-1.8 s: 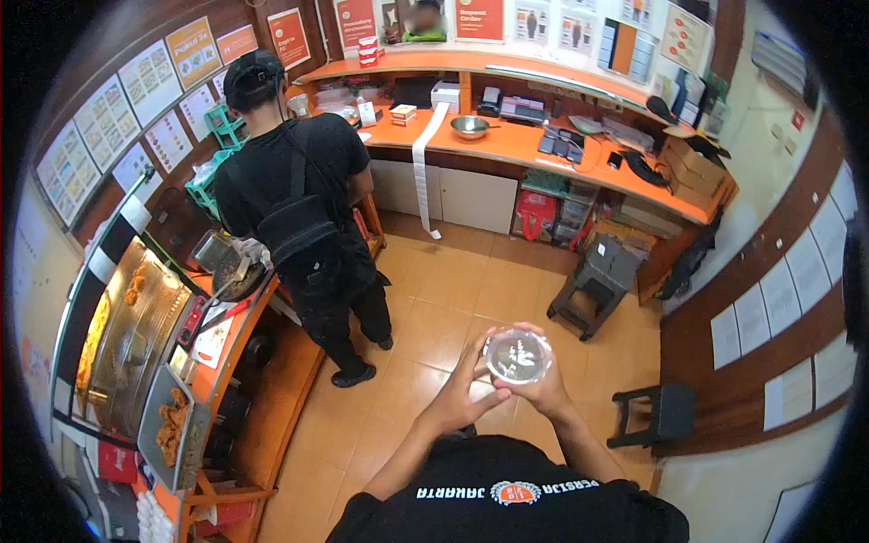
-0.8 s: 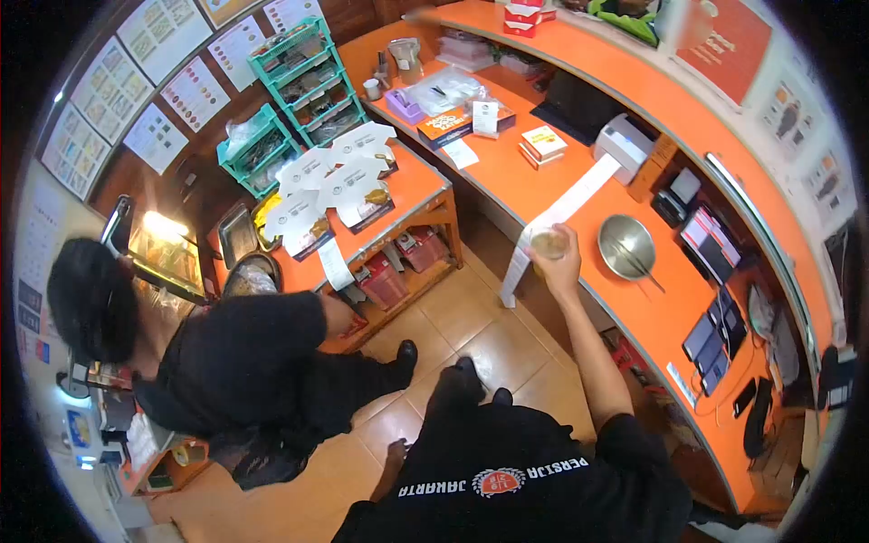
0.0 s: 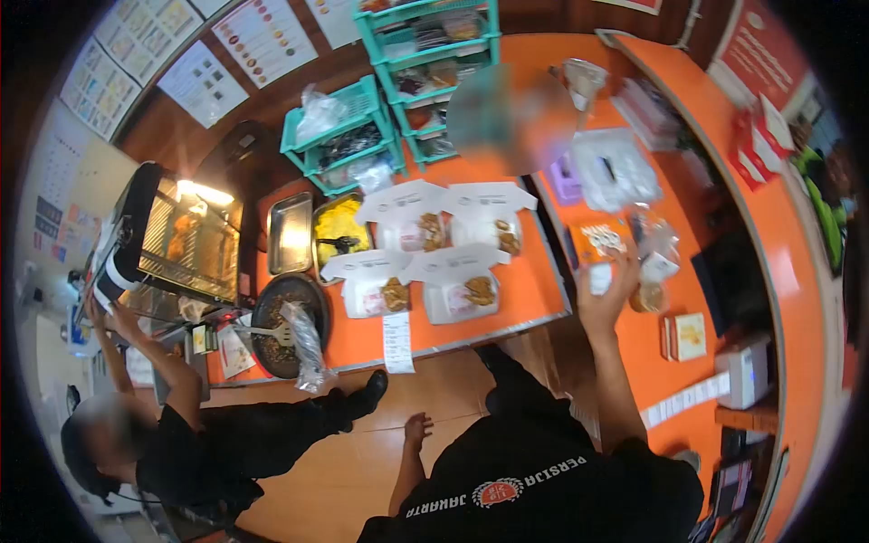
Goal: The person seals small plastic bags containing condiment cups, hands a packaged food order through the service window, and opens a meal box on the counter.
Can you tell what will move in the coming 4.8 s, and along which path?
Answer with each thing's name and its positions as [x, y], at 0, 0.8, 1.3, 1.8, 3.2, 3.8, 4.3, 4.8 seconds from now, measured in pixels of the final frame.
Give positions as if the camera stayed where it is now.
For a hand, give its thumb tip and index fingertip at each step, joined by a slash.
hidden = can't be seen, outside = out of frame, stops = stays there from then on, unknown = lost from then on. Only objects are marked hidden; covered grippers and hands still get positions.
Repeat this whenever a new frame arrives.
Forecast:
pack of clear plastic bags: hidden [381, 195] [378, 191] [385, 179] [429, 158] [429, 159] [409, 167] [431, 191]
left hand: [423, 412]/[426, 411] [432, 412]/[439, 416] [426, 388]/[432, 392] [358, 236]/[365, 231] [384, 144]/[377, 143] [374, 165]/[372, 165] [395, 164]/[386, 152] [371, 161]/[370, 162]
right hand: [589, 266]/[609, 249] [385, 199]/[387, 199] [373, 173]/[364, 163] [395, 172]/[390, 160] [439, 147]/[447, 138] [440, 149]/[448, 141] [406, 164]/[391, 156] [410, 177]/[395, 164]

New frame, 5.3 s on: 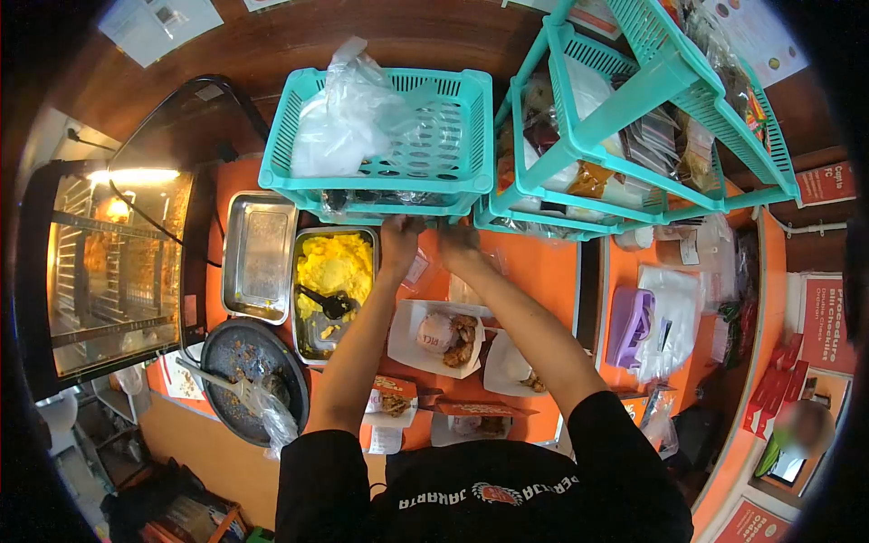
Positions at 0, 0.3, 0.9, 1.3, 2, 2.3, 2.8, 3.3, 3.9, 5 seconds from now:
pack of clear plastic bags: [471, 281] [470, 282] [461, 282] [463, 276] [485, 281] [478, 276] [462, 271] [450, 267] [420, 248] [418, 229]
single clear plastic bag: hidden hidden [414, 231] [404, 256] [424, 238] [418, 240] [418, 238] [418, 230] [346, 364] [375, 396]
left hand: [422, 220]/[424, 211] [416, 223]/[416, 217] [403, 241]/[405, 234] [382, 232]/[384, 224] [408, 229]/[417, 226] [395, 229]/[401, 224] [399, 216]/[406, 206] [391, 224]/[402, 211] [280, 361]/[304, 362] [338, 332]/[357, 313]
right hand: [446, 243]/[445, 212] [437, 236]/[440, 204] [441, 239]/[437, 203] [463, 252]/[451, 216] [491, 285]/[465, 237] [478, 276]/[455, 234] [457, 271]/[442, 233] [449, 267]/[442, 231] [429, 237]/[447, 215] [437, 228]/[462, 223]

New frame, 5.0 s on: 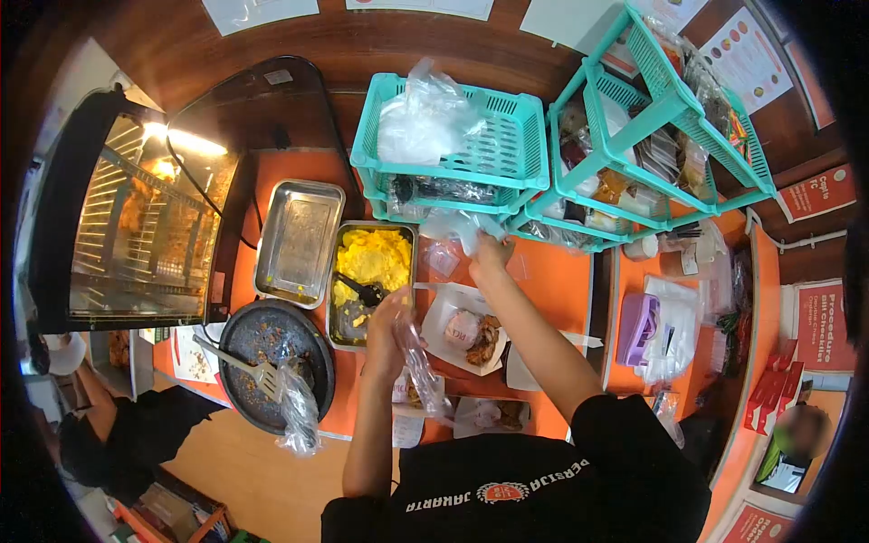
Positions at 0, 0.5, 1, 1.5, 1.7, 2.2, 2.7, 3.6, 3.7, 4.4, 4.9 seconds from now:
single clear plastic bag: [422, 367] [448, 285] [439, 271] [432, 306] [469, 348] [538, 424] [561, 531] [577, 522] [578, 524] [572, 511] [572, 523]
left hand: [396, 301]/[410, 289] [465, 216]/[460, 225] [448, 208]/[449, 206] [383, 257]/[389, 262] [418, 322]/[416, 319] [489, 440]/[490, 430] [563, 521]/[569, 510] [561, 534]/[564, 532] [563, 533]/[563, 532] [554, 521]/[555, 519] [571, 519]/[581, 514]
right hand: [477, 227]/[497, 226] [482, 219]/[494, 218] [490, 227]/[490, 223] [458, 338]/[462, 304] [516, 352]/[515, 330] [578, 433]/[576, 412] [570, 530]/[569, 516] [576, 540]/[563, 538] [578, 538]/[567, 538] [574, 529]/[573, 527] [575, 526]/[579, 522]

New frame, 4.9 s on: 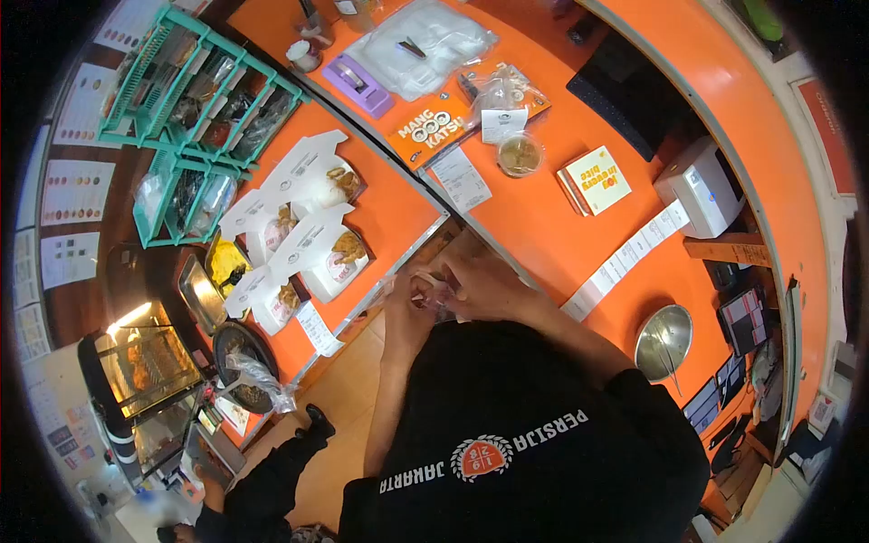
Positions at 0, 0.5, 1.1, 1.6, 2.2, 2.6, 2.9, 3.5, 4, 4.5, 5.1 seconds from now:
single clear plastic bag: [434, 292] [414, 287] [415, 295] [422, 308] [405, 309] [397, 299] [403, 283] [410, 276] [464, 274] [489, 260] [485, 207]
left hand: [432, 289]/[425, 272] [391, 296]/[394, 269] [392, 295]/[387, 284] [403, 316]/[413, 292] [386, 310]/[390, 296] [361, 306]/[358, 286] [397, 301]/[386, 274] [370, 288]/[367, 303] [441, 278]/[414, 244] [464, 261]/[478, 256] [454, 221]/[466, 193]
right hand: [445, 293]/[457, 284] [440, 277]/[440, 263] [437, 283]/[446, 280] [426, 290]/[437, 288] [416, 299]/[428, 297] [430, 288]/[442, 289] [423, 268]/[426, 263] [446, 249]/[454, 240] [476, 252]/[473, 230] [511, 246]/[506, 227] [502, 205]/[514, 177]

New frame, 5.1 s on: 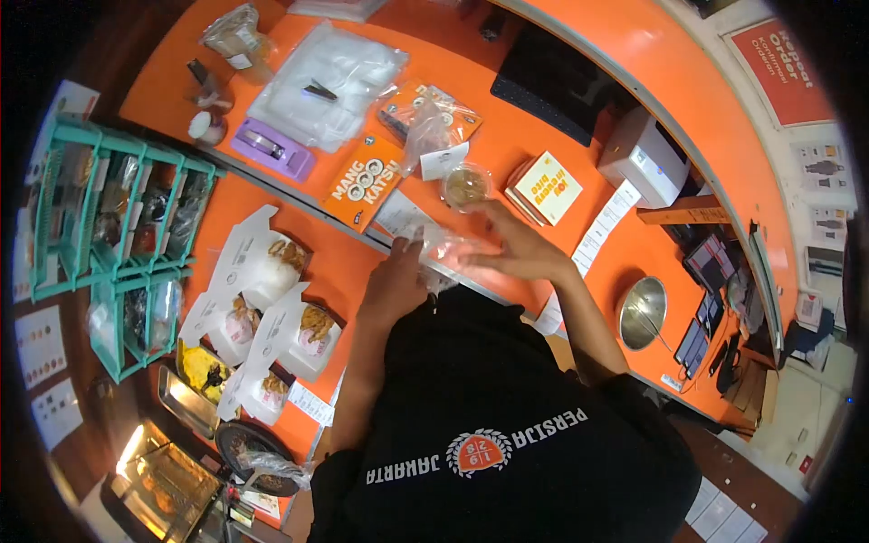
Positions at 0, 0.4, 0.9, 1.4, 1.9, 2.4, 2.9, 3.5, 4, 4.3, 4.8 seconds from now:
sealed plastic cup of amber drink: [466, 187] [479, 192] [464, 228] [475, 232] [476, 232] [476, 232] [476, 232] [488, 240] [490, 248] stops
single clear plastic bag: [448, 257] [468, 261] [460, 235] [475, 237] [476, 225] [480, 238] [486, 240] [491, 242] stops
left hand: [421, 281]/[425, 247] [438, 267]/[447, 242] [455, 256]/[469, 220] [448, 249]/[462, 214] [423, 234]/[425, 212] [470, 259]/[474, 248] [473, 249]/[467, 239] [471, 212]/[493, 209] [494, 233]/[499, 216] [489, 216]/[498, 207] [487, 232]/[499, 208]
right hand: [469, 257]/[472, 222] [471, 214]/[497, 148] [454, 252]/[470, 199] [509, 227]/[517, 232] [508, 257]/[518, 251] [505, 248]/[498, 242] [524, 235]/[526, 226] [513, 227]/[509, 219] [500, 233]/[504, 212] [490, 252]/[495, 241] [495, 230]/[491, 230]

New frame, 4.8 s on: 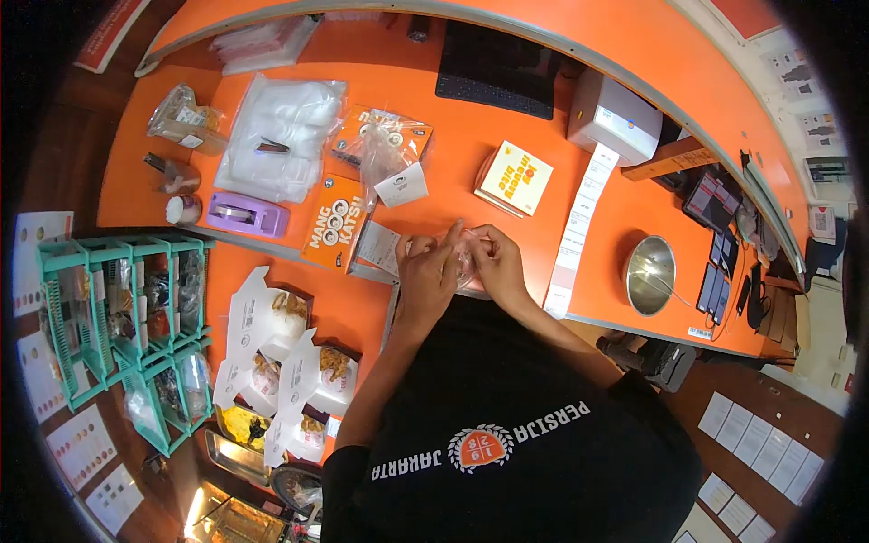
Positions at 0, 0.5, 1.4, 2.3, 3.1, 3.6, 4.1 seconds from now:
sealed plastic cup of amber drink: [463, 261] [461, 269] [454, 254] [434, 253] [426, 250] [421, 249] [439, 243]
single clear plastic bag: [463, 261] [460, 269] [454, 255] [435, 253] [429, 252] [425, 251] [441, 243]
thin wrapped straw: hidden hidden hidden hidden [153, 180] [120, 177] [514, 183]
left hand: [456, 249]/[461, 221] [462, 255]/[466, 232] [451, 243]/[450, 239] [442, 253]/[435, 248] [447, 251]/[445, 249] [434, 251]/[437, 231] [454, 261]/[444, 222]
right hand: [467, 240]/[464, 241] [468, 257]/[460, 252] [477, 273]/[480, 267] [210, 221]/[213, 202] [173, 205]/[174, 203] [121, 187]/[122, 181] [529, 196]/[530, 200]

